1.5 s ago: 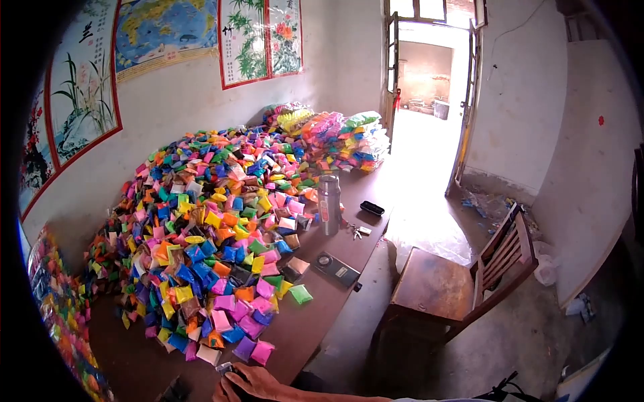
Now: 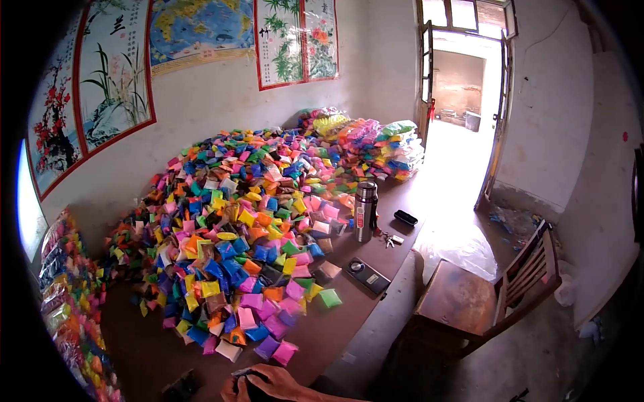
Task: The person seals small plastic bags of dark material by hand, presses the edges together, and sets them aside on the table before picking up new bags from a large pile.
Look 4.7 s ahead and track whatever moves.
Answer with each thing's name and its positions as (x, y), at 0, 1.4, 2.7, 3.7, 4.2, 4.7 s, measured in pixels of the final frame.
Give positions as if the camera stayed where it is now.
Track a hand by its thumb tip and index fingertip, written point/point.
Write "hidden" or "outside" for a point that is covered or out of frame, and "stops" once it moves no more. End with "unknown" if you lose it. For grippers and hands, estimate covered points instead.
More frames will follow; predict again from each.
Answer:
right hand: (250, 378)/(244, 373) (252, 373)/(253, 370) (251, 374)/(251, 370) (251, 376)/(249, 369) (252, 371)/(249, 365) (253, 366)/(251, 352)

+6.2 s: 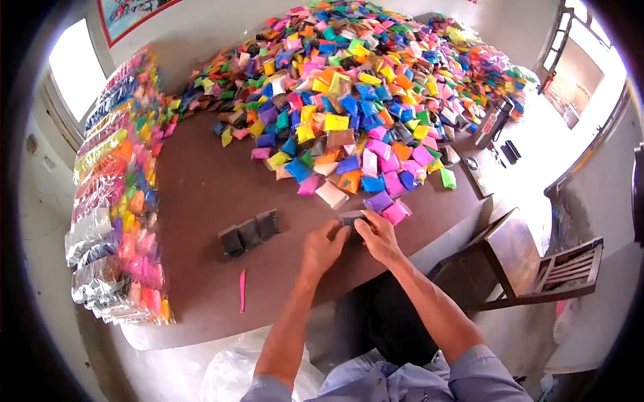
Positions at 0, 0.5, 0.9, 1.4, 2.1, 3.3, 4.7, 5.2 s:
small clear bag of dark material: (351, 218) (347, 215) (339, 216) (340, 214) (341, 214) (348, 207) stops
left hand: (348, 230)/(344, 226) (344, 223)/(339, 223) (338, 220)/(334, 218) (341, 219)/(341, 217) (341, 218)/(339, 223) (346, 214)/(341, 216) (346, 217)/(342, 207) (344, 211)/(341, 208)
right hand: (358, 223)/(355, 222) (353, 219)/(352, 216) (346, 220)/(347, 218) (345, 219)/(345, 214) (350, 214)/(350, 213) (356, 211)/(355, 208) stops

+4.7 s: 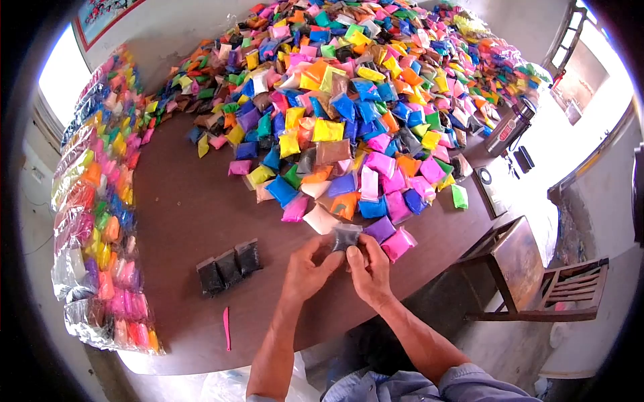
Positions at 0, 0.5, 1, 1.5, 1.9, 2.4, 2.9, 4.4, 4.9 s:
small clear bag of dark material: (345, 238) (342, 238) (341, 240) (340, 241) (342, 242) (342, 242) (341, 243) (333, 245) (327, 283)
left hand: (339, 254)/(335, 239) (337, 248)/(333, 241) (335, 249)/(333, 244) (336, 249)/(333, 246) (336, 249)/(331, 248) (336, 248)/(336, 246) (334, 247)/(335, 247) (330, 258)/(328, 250) (325, 300)/(320, 288)
right hand: (350, 248)/(351, 237) (347, 250)/(348, 240) (345, 252)/(346, 242) (344, 252)/(344, 243) (346, 252)/(346, 245) (348, 251)/(347, 244) (348, 249)/(347, 244) (344, 252)/(346, 236) (343, 295)/(340, 287)

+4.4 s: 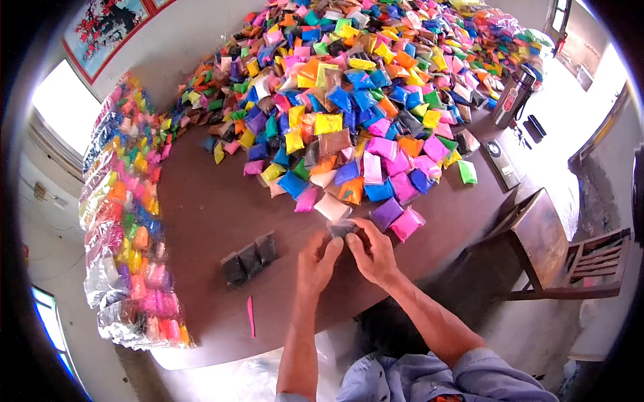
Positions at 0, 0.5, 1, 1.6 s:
small clear bag of dark material: (341, 229) (336, 265) (354, 296) (365, 305)
left hand: (339, 242)/(338, 235) (336, 282)/(332, 271) (352, 308)/(348, 305) (363, 314)/(358, 310)
right hand: (351, 234)/(353, 219) (352, 275)/(351, 268) (372, 310)/(368, 299) (375, 315)/(374, 304)

